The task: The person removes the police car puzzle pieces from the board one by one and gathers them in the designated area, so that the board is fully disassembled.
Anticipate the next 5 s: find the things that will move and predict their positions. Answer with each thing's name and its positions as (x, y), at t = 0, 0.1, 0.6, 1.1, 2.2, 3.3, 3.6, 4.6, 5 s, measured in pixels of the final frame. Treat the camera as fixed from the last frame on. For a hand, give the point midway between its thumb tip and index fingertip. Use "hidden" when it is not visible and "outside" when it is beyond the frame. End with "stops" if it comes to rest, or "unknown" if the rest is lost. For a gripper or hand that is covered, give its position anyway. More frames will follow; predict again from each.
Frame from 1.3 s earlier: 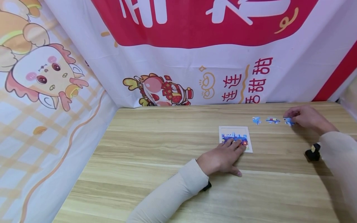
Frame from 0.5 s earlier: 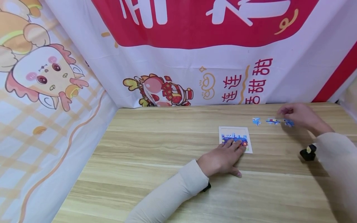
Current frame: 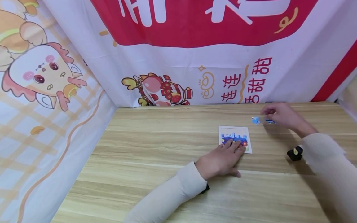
right hand: (260, 115) (256, 116) (233, 124) (222, 130) (220, 131) (222, 134) stops

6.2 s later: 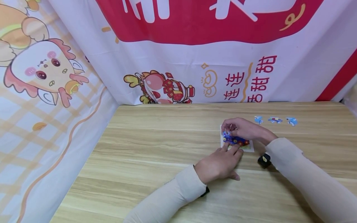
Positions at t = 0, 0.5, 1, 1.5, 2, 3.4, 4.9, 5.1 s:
dark blue puzzle piece with car rear: (227, 134) (231, 132) (247, 129) (260, 129) (261, 129) (262, 131) hidden hidden
right hand: (223, 133) (227, 129) (242, 125) (254, 126) (256, 125) (256, 128) (233, 132) (232, 133)

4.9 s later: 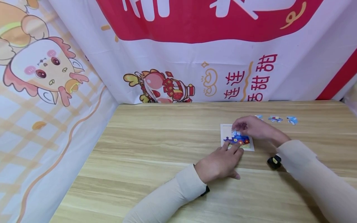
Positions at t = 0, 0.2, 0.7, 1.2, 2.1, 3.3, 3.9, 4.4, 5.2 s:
blue and white puzzle piece with yellow badge: (236, 136) (236, 136) (236, 136) (236, 136) (236, 135) (236, 135) (241, 132) (252, 130) (272, 127)
right hand: (233, 131) (232, 132) (233, 133) (233, 133) (231, 133) (231, 131) (236, 127) (247, 125) (267, 123)

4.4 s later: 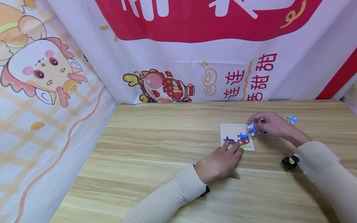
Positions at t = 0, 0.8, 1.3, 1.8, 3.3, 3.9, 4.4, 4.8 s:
blue and white puzzle piece with yellow badge: (252, 129) (273, 127) (278, 129) (279, 129) stops
right hand: (247, 124) (267, 123) (273, 124) (274, 125) (273, 127) (273, 126) (265, 123) (254, 123)

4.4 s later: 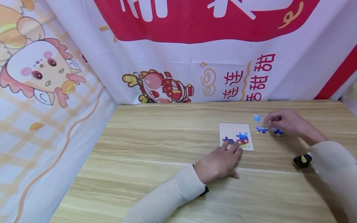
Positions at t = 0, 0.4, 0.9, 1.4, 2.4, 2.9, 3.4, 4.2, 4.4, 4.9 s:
right hand: (263, 123) (253, 123) (241, 126) (235, 129) (235, 130) (236, 132) (237, 132) (239, 132) stops

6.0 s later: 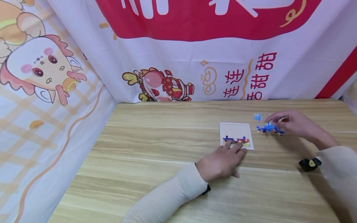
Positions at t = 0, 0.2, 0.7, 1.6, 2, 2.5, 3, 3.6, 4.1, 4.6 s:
bright blue puzzle piece with car hood: (269, 127) (275, 128) (289, 130) (295, 129) (295, 130) (295, 130) (294, 130) (295, 130) (295, 130) hidden
right hand: (265, 123) (271, 124) (287, 125) (293, 125) (292, 125) (292, 125) (292, 126) (293, 128) (288, 125) (265, 122)

